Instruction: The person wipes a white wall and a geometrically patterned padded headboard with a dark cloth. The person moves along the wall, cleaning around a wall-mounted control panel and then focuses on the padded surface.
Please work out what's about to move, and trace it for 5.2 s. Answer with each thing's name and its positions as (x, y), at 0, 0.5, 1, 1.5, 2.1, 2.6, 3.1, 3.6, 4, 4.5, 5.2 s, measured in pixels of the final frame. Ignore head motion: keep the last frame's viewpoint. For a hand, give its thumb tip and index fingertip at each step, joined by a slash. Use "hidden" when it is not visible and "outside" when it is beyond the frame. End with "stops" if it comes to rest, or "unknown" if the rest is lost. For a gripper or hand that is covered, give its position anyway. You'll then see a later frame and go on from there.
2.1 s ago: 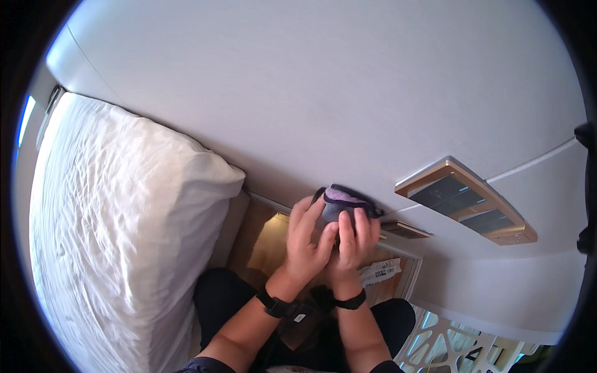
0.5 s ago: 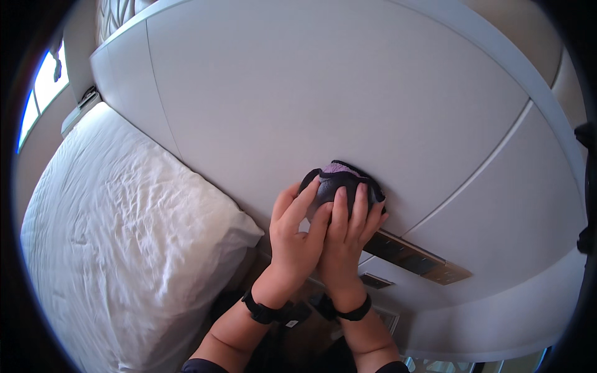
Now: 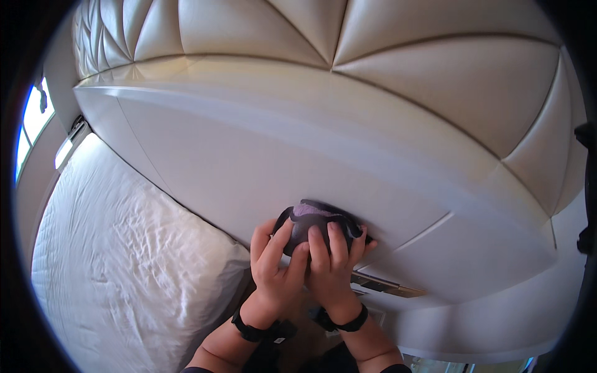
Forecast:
dark gray and purple cleaning cloth: (315, 226) (313, 219) (291, 207) (215, 152) (293, 208) (246, 205) (263, 231) (292, 257) (267, 251) (214, 198) (163, 149)
left hand: (301, 243)/(292, 220) (298, 234)/(287, 204) (311, 230)/(273, 201) (220, 168)/(195, 135) (294, 229)/(271, 195) (254, 218)/(224, 203) (270, 240)/(246, 228) (297, 264)/(283, 259) (271, 256)/(263, 254) (220, 207)/(209, 203) (164, 157)/(152, 146)
right hand: (302, 246)/(307, 229) (303, 260)/(303, 230) (306, 258)/(304, 221) (236, 228)/(236, 174) (306, 285)/(316, 238) (260, 259)/(258, 223) (277, 274)/(271, 245) (310, 283)/(295, 265) (282, 275)/(266, 256) (213, 243)/(216, 209) (159, 200)/(169, 164)

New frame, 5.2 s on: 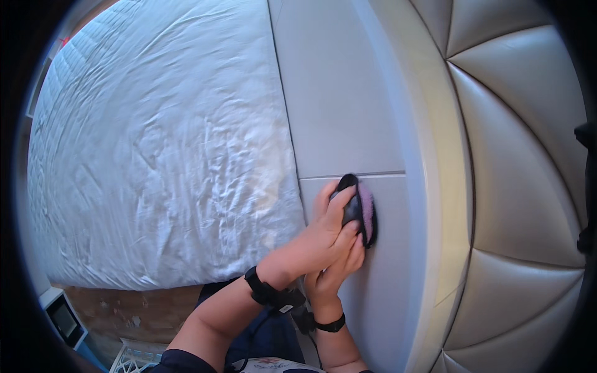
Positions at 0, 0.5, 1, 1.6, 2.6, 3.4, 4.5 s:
dark gray and purple cleaning cloth: (357, 211) (337, 196) (321, 220) (306, 192) (461, 272) (430, 310) (478, 316)
left hand: (351, 225)/(351, 187) (334, 208)/(327, 178) (320, 227)/(315, 205) (304, 197)/(299, 188) (431, 287)/(451, 249) (416, 329)/(432, 309) (448, 334)/(481, 320)
right hand: (311, 254)/(348, 234) (302, 242)/(332, 218) (299, 253)/(320, 235) (297, 225)/(306, 203) (396, 298)/(476, 283) (406, 318)/(443, 304) (451, 332)/(488, 323)

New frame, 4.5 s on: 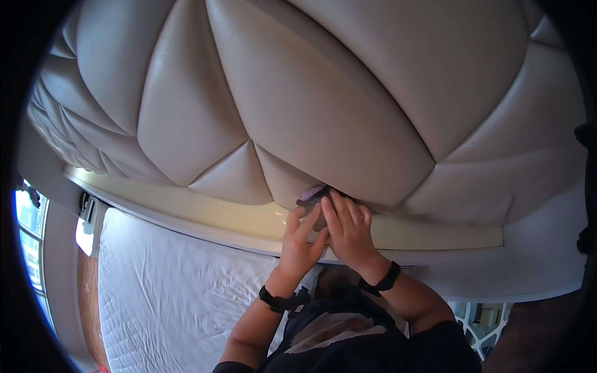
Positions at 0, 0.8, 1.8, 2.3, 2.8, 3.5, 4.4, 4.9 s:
dark gray and purple cleaning cloth: (318, 205) (303, 193) (279, 200) (303, 202) (296, 167) (347, 186) (295, 100) (388, 182)
left hand: (324, 229)/(318, 205) (309, 222)/(297, 195) (278, 224)/(271, 208) (302, 225)/(295, 213) (299, 207)/(285, 179) (344, 212)/(334, 192) (301, 144)/(279, 107) (380, 211)/(382, 189)
right hand: (327, 225)/(325, 199) (311, 220)/(303, 194) (279, 225)/(265, 206) (309, 223)/(292, 207) (303, 206)/(289, 185) (346, 207)/(335, 193) (298, 138)/(281, 94) (378, 202)/(391, 180)

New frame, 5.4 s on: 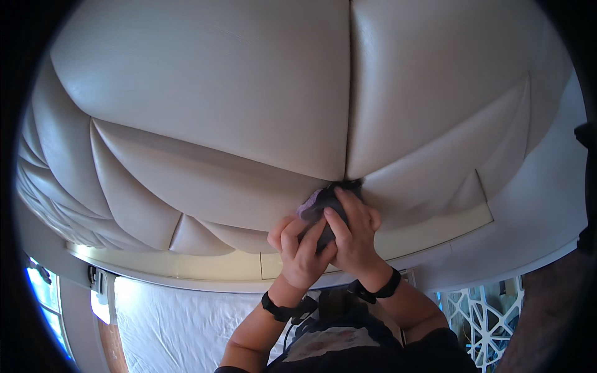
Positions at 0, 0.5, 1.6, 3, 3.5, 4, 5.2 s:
dark gray and purple cleaning cloth: (325, 211) (333, 236) (427, 166) (459, 174) (467, 169) (420, 177) (434, 195)
left hand: (328, 238)/(323, 220) (335, 258)/(331, 243) (425, 196)/(424, 164) (454, 202)/(468, 184) (463, 203)/(481, 185) (413, 209)/(426, 194) (428, 220)/(442, 207)
right hand: (323, 232)/(327, 209) (332, 255)/(333, 237) (428, 189)/(436, 156) (458, 188)/(475, 167) (459, 187)/(483, 166) (419, 198)/(423, 175) (429, 203)/(450, 184)

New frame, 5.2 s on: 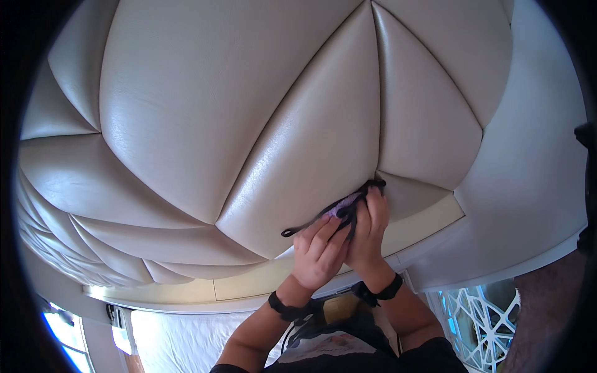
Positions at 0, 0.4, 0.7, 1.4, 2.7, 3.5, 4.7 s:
dark gray and purple cleaning cloth: (341, 213) (316, 237) (298, 250) (334, 229) (368, 229) (401, 201) (383, 227)
left hand: (341, 240)/(348, 227) (310, 262)/(312, 252) (294, 272)/(295, 264) (332, 259)/(335, 247) (368, 255)/(374, 242) (404, 228)/(412, 212) (380, 245)/(389, 234)
right hand: (340, 222)/(359, 197) (317, 251)/(321, 234) (300, 263)/(304, 249) (333, 249)/(345, 224) (365, 247)/(381, 218) (404, 217)/(413, 191) (373, 237)/(388, 225)

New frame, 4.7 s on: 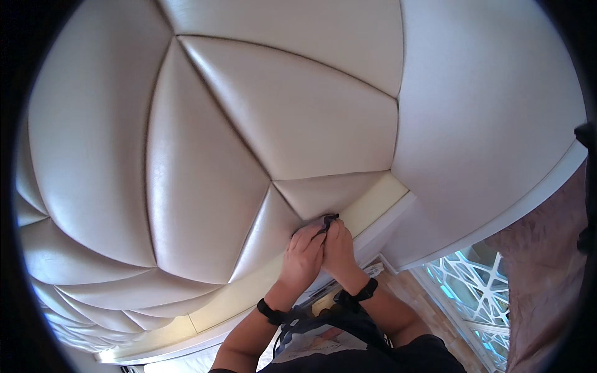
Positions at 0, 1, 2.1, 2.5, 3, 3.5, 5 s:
dark gray and purple cleaning cloth: (322, 227) (210, 106) (305, 111) (368, 122) (380, 157) (320, 158) (530, 117)
left hand: (322, 246)/(326, 233) (251, 170)/(233, 147) (329, 162)/(323, 133) (376, 161)/(382, 136) (386, 185)/(392, 169) (322, 202)/(325, 186) (513, 164)/(530, 136)
right hand: (317, 239)/(328, 223) (232, 135)/(209, 95) (312, 138)/(305, 90) (366, 138)/(372, 105) (376, 168)/(388, 145) (321, 180)/(320, 148) (524, 147)/(539, 125)

